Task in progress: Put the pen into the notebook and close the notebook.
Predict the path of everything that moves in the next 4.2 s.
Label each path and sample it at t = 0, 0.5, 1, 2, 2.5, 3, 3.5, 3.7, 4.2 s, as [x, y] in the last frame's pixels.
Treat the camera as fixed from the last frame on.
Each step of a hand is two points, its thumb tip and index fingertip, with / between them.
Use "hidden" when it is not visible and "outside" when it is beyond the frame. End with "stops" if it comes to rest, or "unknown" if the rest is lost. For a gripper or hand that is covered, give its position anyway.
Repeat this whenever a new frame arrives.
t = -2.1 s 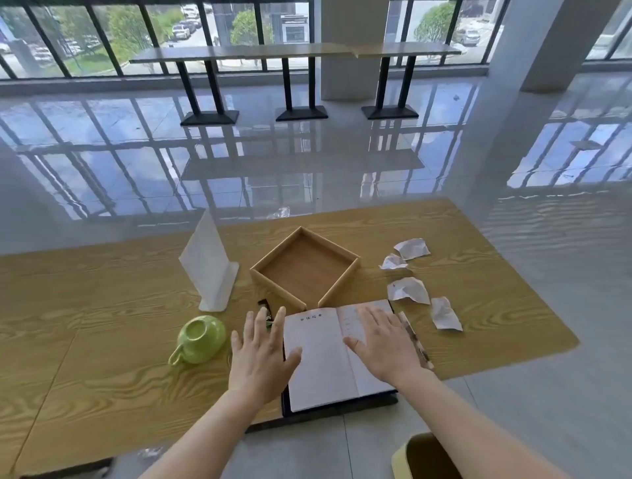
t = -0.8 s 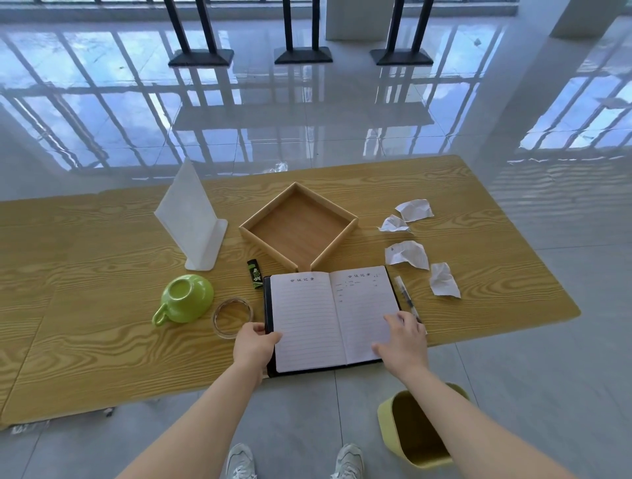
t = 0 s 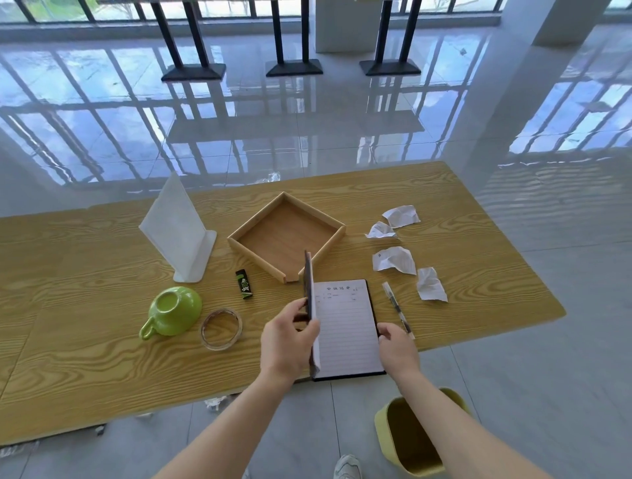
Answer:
black notebook: [339, 326] [345, 322] [342, 325] [340, 325] [340, 320] [336, 325] [309, 322] [308, 323] [313, 326]
pen: [398, 309] [398, 309] [398, 309] [394, 300] [390, 306] [366, 326] [322, 330] [319, 330] [309, 325]
left hand: [316, 318]/[308, 297] [376, 325]/[368, 321] [377, 356]/[370, 341] [335, 391]/[330, 351] [331, 369]/[334, 344] [306, 360]/[319, 346] [283, 368]/[281, 353] [277, 359]/[273, 338] [252, 367]/[258, 331]
right hand: [384, 336]/[377, 326] [395, 321]/[383, 329] [390, 327]/[376, 327] [397, 314]/[401, 312] [393, 323]/[393, 316] [363, 328]/[366, 319] [325, 333]/[326, 324] [326, 333]/[320, 326] [371, 329]/[369, 314]

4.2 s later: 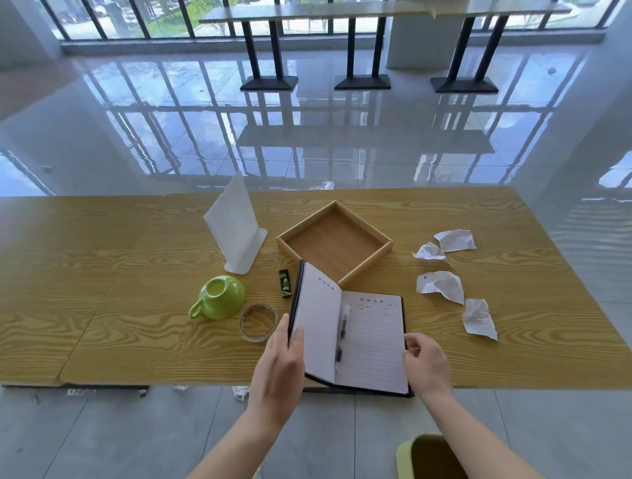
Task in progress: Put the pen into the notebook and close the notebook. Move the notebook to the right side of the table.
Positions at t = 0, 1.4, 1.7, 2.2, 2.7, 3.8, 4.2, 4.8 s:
black notebook: [346, 336] [375, 335] [372, 336] [374, 336] [374, 338] [383, 318] [391, 288] [423, 267]
left hand: [282, 363]/[292, 330] [404, 365]/[410, 362] [414, 394]/[408, 364] [370, 364]/[369, 343] [368, 368]/[362, 336] [377, 346]/[360, 308] [379, 310]/[371, 275] [411, 285]/[406, 252]
right hand: [406, 352]/[405, 336] [418, 346]/[408, 353] [416, 347]/[408, 361] [402, 347]/[405, 346] [398, 358]/[408, 351] [414, 339]/[418, 313] [418, 311]/[427, 289] [450, 293]/[463, 276]

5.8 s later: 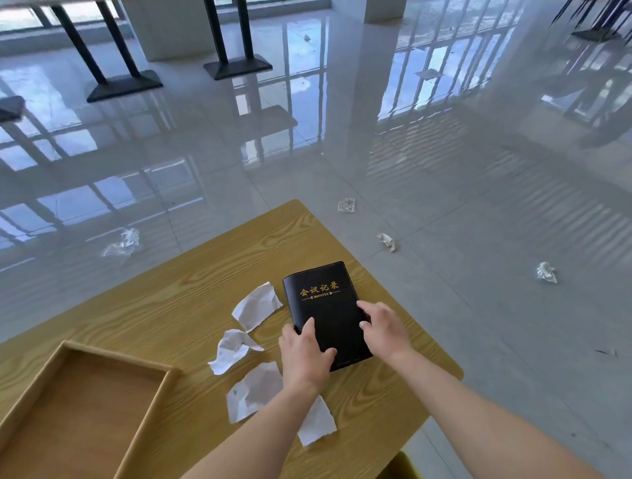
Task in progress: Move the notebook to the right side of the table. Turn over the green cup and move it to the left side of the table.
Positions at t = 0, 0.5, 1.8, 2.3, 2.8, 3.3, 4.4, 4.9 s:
black notebook: [327, 314] [332, 304] [328, 285] [329, 282] [331, 281] [324, 267] stops
left hand: [333, 345]/[311, 316] [360, 354]/[344, 302] [356, 323]/[342, 279] [357, 320]/[341, 278] [312, 322]/[299, 285] [221, 376]/[190, 331] outside outside
right hand: [366, 321]/[360, 298] [367, 302]/[362, 285] [357, 280]/[358, 264] [358, 281]/[360, 264] [340, 290]/[343, 267] [241, 342]/[244, 313] outside outside

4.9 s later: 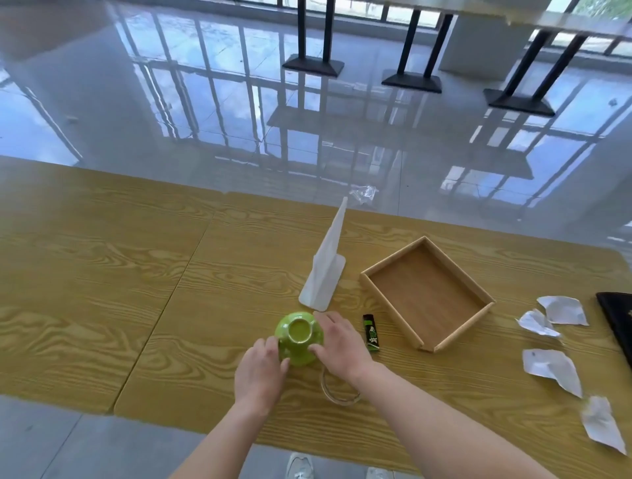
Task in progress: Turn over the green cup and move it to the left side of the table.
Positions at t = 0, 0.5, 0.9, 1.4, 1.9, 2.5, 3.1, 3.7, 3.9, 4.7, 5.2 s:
green cup: [298, 338] [298, 338] [295, 334] [301, 344] [288, 349] [284, 345] [269, 336] [232, 310] [225, 300] [215, 293] [206, 289]
left hand: [290, 357]/[280, 346] [276, 348]/[276, 355] [276, 357]/[282, 360] [269, 362]/[281, 363] [270, 373]/[272, 380] [272, 376]/[270, 387] [255, 362]/[254, 362] [181, 357]/[165, 333] [182, 357]/[167, 338] stops
right hand: [311, 346]/[315, 313] [308, 344]/[310, 314] [306, 330]/[306, 306] [321, 324]/[308, 327] [302, 327]/[314, 342] [311, 341]/[305, 328] [292, 338]/[286, 316] [252, 307]/[248, 287] [244, 296]/[240, 278] [197, 327]/[205, 331] [189, 322]/[188, 327]

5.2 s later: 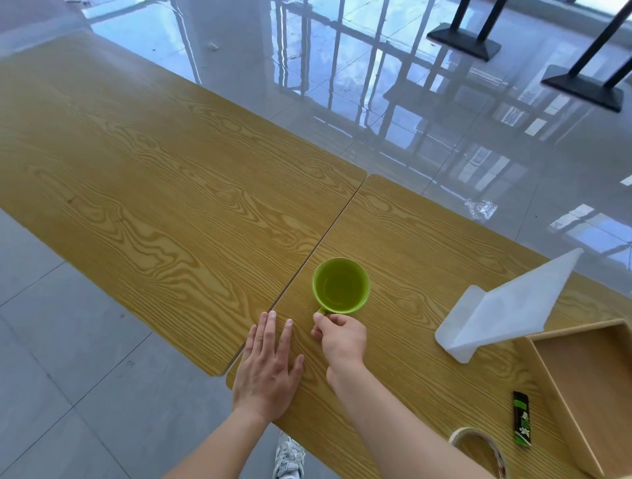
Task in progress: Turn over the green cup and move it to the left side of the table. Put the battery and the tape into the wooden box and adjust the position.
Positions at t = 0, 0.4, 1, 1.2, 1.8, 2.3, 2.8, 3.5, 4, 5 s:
green cup: [341, 285] [331, 277] [328, 272] stops
white sign stand: [508, 307] [508, 307] [508, 307] [508, 307] [508, 307] [508, 307] [508, 307] [523, 318] [523, 321] [495, 331]
tape roll: [477, 455] [477, 455] [477, 455] [477, 455] [477, 455] [477, 455] [477, 455] [477, 455] outside outside
black and green battery pack: [521, 419] [521, 419] [521, 419] [521, 419] [521, 419] [521, 419] [521, 419] [545, 404] [566, 418] [566, 418]
left hand: [299, 355]/[286, 321] [299, 354]/[286, 321] [299, 355]/[286, 322] [300, 355]/[286, 323] [324, 365]/[320, 335] [418, 391]/[419, 357] [504, 362]/[486, 328] [506, 356]/[503, 370] [492, 352]/[494, 374] [484, 374]/[476, 360]
right hand: [317, 317]/[317, 324] [306, 307]/[304, 317] [307, 300]/[305, 308] [309, 303]/[310, 308] [354, 334]/[358, 327] [489, 427]/[493, 411] [544, 438]/[546, 429] [528, 406]/[534, 402] [515, 440]/[517, 446] [573, 423]/[576, 422]

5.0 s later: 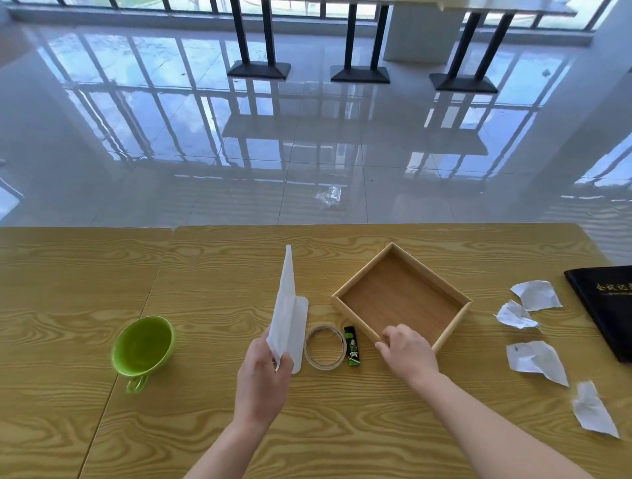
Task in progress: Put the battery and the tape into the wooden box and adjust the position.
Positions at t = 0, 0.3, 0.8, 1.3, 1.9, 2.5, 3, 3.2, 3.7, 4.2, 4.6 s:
white sign stand: [286, 312] [287, 312] [288, 311] [288, 305] [259, 295] [227, 271] [195, 253] [186, 246] [176, 240] stops
tape roll: [325, 347] [325, 347] [325, 347] [303, 365] [298, 319] [253, 283] [223, 268] [214, 263] [205, 261] stops
black and green battery pack: [352, 346] [355, 353] [340, 354] [330, 343] [326, 317] [283, 283] [251, 267] [241, 264] [228, 262] stops
wooden box: [401, 300] [402, 316] [396, 328] [388, 326] [387, 312] [342, 281] [307, 264] [296, 259] [278, 252] [268, 250] [268, 250]
left hand: [285, 352]/[278, 345] [283, 357]/[284, 356] [277, 353]/[275, 350] [272, 346]/[272, 350] [248, 337]/[240, 351] [222, 310]/[216, 319] [189, 287]/[181, 297] [179, 279]/[171, 288] [169, 272]/[162, 279] [164, 267]/[167, 268] [159, 262]/[161, 264]
right hand: [377, 340]/[383, 337] [367, 353]/[372, 356] [337, 359]/[345, 342] [319, 358]/[335, 340] [321, 321]/[335, 315] [282, 289]/[294, 281] [252, 274]/[266, 265] [243, 269]/[257, 261] [229, 262]/[248, 257] [181, 209]/[186, 189] [172, 207]/[165, 200]

